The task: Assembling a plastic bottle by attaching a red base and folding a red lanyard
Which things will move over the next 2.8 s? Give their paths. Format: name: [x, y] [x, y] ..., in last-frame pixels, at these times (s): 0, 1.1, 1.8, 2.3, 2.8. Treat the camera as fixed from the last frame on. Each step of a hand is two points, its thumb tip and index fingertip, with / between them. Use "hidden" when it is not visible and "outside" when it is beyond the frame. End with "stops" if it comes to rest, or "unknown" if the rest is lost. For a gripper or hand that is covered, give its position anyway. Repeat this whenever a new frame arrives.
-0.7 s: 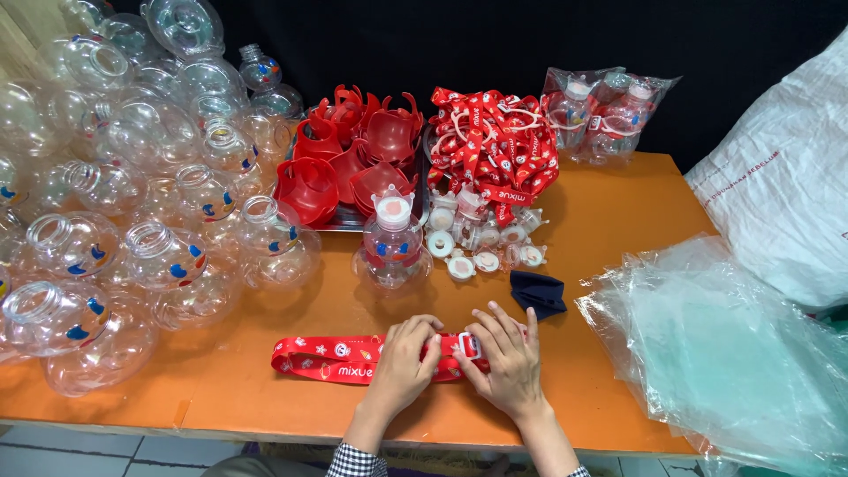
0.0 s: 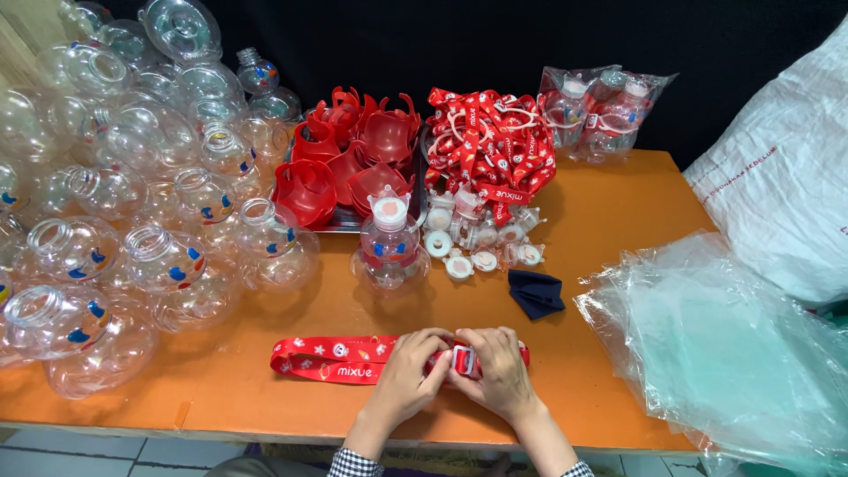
left hand: [449, 356]/[449, 358] [442, 344]/[437, 354] [439, 339]/[429, 353] stops

